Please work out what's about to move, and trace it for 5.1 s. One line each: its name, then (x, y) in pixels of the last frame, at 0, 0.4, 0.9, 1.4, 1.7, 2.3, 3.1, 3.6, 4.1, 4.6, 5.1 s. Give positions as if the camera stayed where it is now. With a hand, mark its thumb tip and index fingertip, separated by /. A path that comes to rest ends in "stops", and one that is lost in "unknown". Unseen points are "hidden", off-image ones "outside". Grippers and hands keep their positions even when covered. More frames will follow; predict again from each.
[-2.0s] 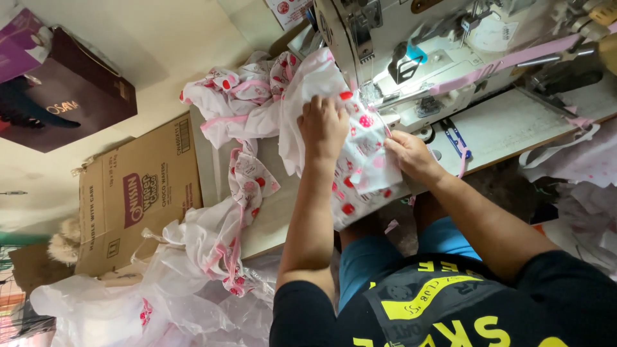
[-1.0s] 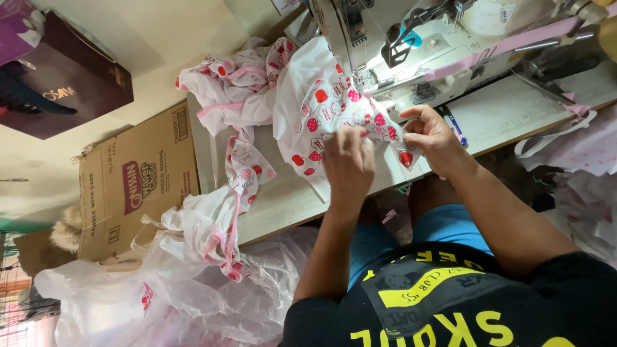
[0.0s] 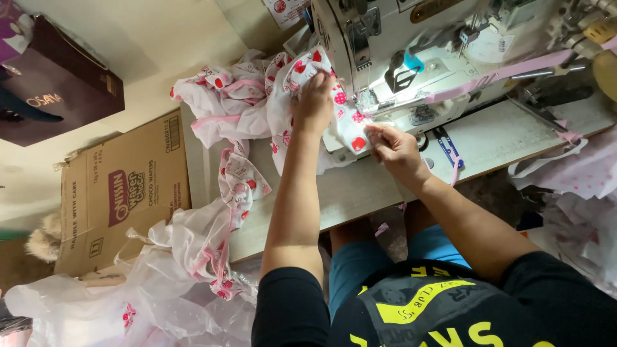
white strawberry-print garment with pink trim: (323, 104) (313, 93) (353, 157) (322, 191) (313, 182) (335, 192) (348, 165) (326, 167) (334, 163) (330, 157) (331, 158)
left hand: (328, 96)/(334, 80) (307, 83)/(310, 67) (356, 167)/(353, 138) (344, 212)/(341, 212) (337, 200)/(335, 201) (350, 151)/(352, 131) (367, 170)/(366, 157) (356, 174)/(346, 140) (369, 171)/(357, 139) (361, 164)/(352, 144) (358, 154)/(360, 135)
right hand: (373, 139)/(364, 129) (378, 140)/(367, 129) (378, 204)/(370, 197) (300, 200)/(292, 189) (345, 215)/(348, 197) (382, 169)/(388, 182) (403, 180)/(400, 175) (383, 150)/(374, 143) (405, 166)/(401, 169) (386, 151)/(385, 154) (393, 165)/(390, 167)

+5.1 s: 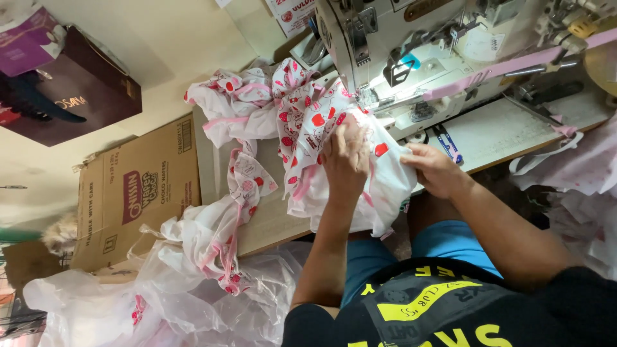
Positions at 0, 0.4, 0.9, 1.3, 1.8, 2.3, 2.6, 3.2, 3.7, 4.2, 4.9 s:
white strawberry-print garment with pink trim: (337, 154) (341, 156) (332, 137) (324, 131) (325, 122) (317, 124) (319, 129) (304, 163) stops
chain of pink-trimmed printed garments: (238, 120) (238, 120) (238, 120) (238, 120) (238, 120) (211, 145) (231, 170) (239, 203) (234, 226) (243, 228) (242, 257)
translucent plastic bag: (231, 294) (231, 294) (231, 294) (231, 294) (231, 294) (231, 294) (231, 294) (175, 325) (231, 323) outside outside
left hand: (363, 145)/(365, 128) (347, 107)/(341, 88) (365, 199)/(371, 180) (337, 152)/(344, 142) (319, 125)/(307, 103) (171, 205)/(165, 199) (241, 147)/(216, 130) (206, 297)/(190, 285) outside outside outside
right hand: (396, 156)/(393, 159) (394, 168)/(391, 173) (392, 162)/(389, 142) (379, 127)/(372, 126) (357, 155)/(350, 141) (334, 188)/(325, 178) (335, 188)/(331, 183) (255, 207)/(240, 176) (231, 214)/(227, 191) (235, 214)/(224, 198) (246, 241)/(231, 223)

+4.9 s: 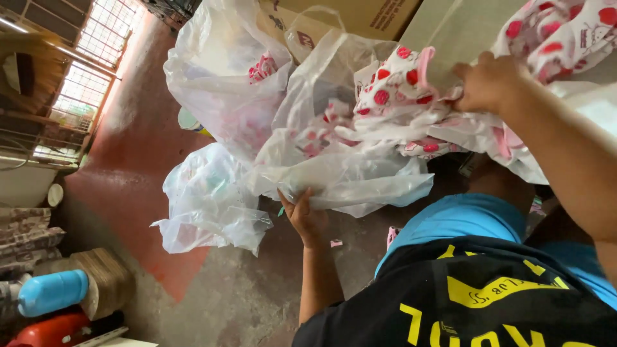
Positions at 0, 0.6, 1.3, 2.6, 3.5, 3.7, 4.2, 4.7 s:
white strawberry-print garment with pink trim: (569, 67) (548, 74) (448, 118) outside outside outside outside outside
chain of pink-trimmed printed garments: (405, 111) (355, 106) (372, 134) hidden hidden hidden hidden hidden
translucent plastic bag: (333, 159) (340, 177) (341, 152) (469, 191) stops
left hand: (314, 191)/(310, 190) (311, 201)/(295, 186) (329, 206)/(321, 191) (540, 193)/(547, 144) (576, 154)/(608, 118) (588, 151)/outside outside outside
right hand: (452, 101)/(451, 67) (396, 124)/(387, 82) (436, 81)/(428, 53) outside outside outside outside outside

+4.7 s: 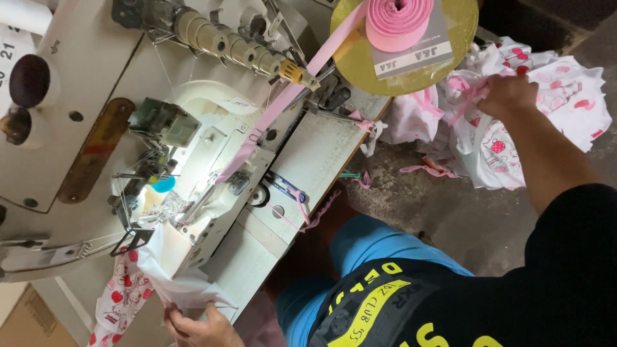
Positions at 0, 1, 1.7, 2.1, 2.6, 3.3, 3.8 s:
white strawberry-print garment with pink trim: (154, 281) (154, 281) (153, 285) (150, 286) (148, 300) (113, 281) (135, 302)
stack of cut printed fabric pieces: (550, 111) (546, 109) (549, 117) (551, 110) (564, 123) (573, 130) (572, 116)
left hand: (194, 295)/(171, 307) (205, 297)/(168, 312) (200, 298)/(165, 313) (196, 305)/(167, 311) (200, 307)/(153, 318) (115, 298)/(71, 302) (187, 313)/(164, 304)
right hand: (480, 107)/(487, 97) (456, 120)/(487, 79) (517, 99)/(506, 80) (505, 112)/(508, 83) (544, 114)/(535, 101) (562, 106)/(548, 99) (523, 124)/(536, 87)

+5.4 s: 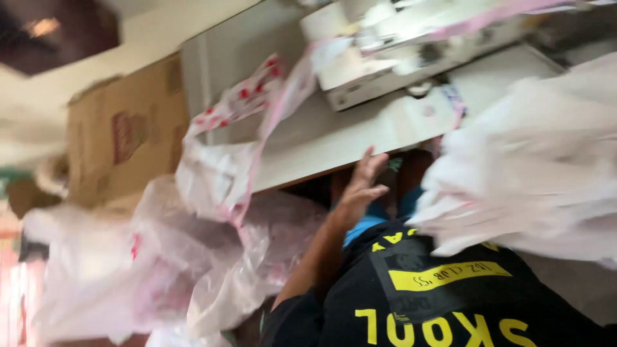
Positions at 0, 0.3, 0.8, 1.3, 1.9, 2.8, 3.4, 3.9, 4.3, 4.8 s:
white strawberry-print garment with pink trim: (236, 145) (236, 145) (220, 113) (232, 101) stops
stack of cut printed fabric pieces: hidden (310, 160) (246, 178) (225, 177) (234, 178) (194, 179) (201, 187) (214, 186) (205, 193) (205, 193)
white strawberry-print fabric panel: hidden hidden hidden hidden hidden hidden hidden (222, 186) (211, 220) (178, 192)
left hand: (377, 192)/(368, 152) (274, 232)/(273, 211) (195, 226)/(178, 206) (223, 199)/(194, 177) (206, 165)/(201, 156) (207, 196)/(184, 173) (243, 184)/(236, 170) (202, 183)/(191, 174) (161, 221)/(161, 207) (70, 180)/(58, 174)

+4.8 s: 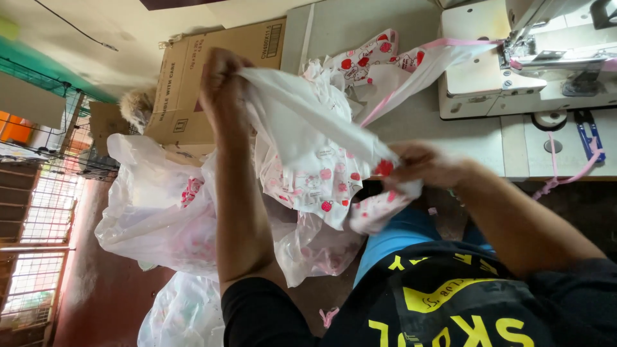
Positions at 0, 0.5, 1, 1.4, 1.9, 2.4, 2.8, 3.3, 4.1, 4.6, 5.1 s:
white strawberry-print fabric panel: (333, 135) (380, 168) (396, 157) (441, 127) (442, 127) (451, 124) (479, 93) (482, 83) (485, 108) (469, 103) (453, 62)
left hand: (249, 90)/(247, 80) (358, 151)/(366, 135) (386, 109)/(394, 107) (481, 53)/(492, 34) (490, 105)/(500, 80) (512, 92)/(507, 65) (429, 111)/(428, 100) (480, 123)/(478, 102) (456, 183)/(470, 165) (458, 105)/(461, 84) (480, 63)/(479, 45)
right hand: (396, 180)/(382, 177) (449, 207)/(444, 204) (460, 201)/(454, 195) (489, 161)/(478, 158) (512, 163)/(506, 164) (537, 148)/(531, 154) (526, 141)/(523, 150) (513, 107)/(511, 112) (511, 116)/(505, 124) (516, 130)/(508, 141) (514, 119)/(510, 115)

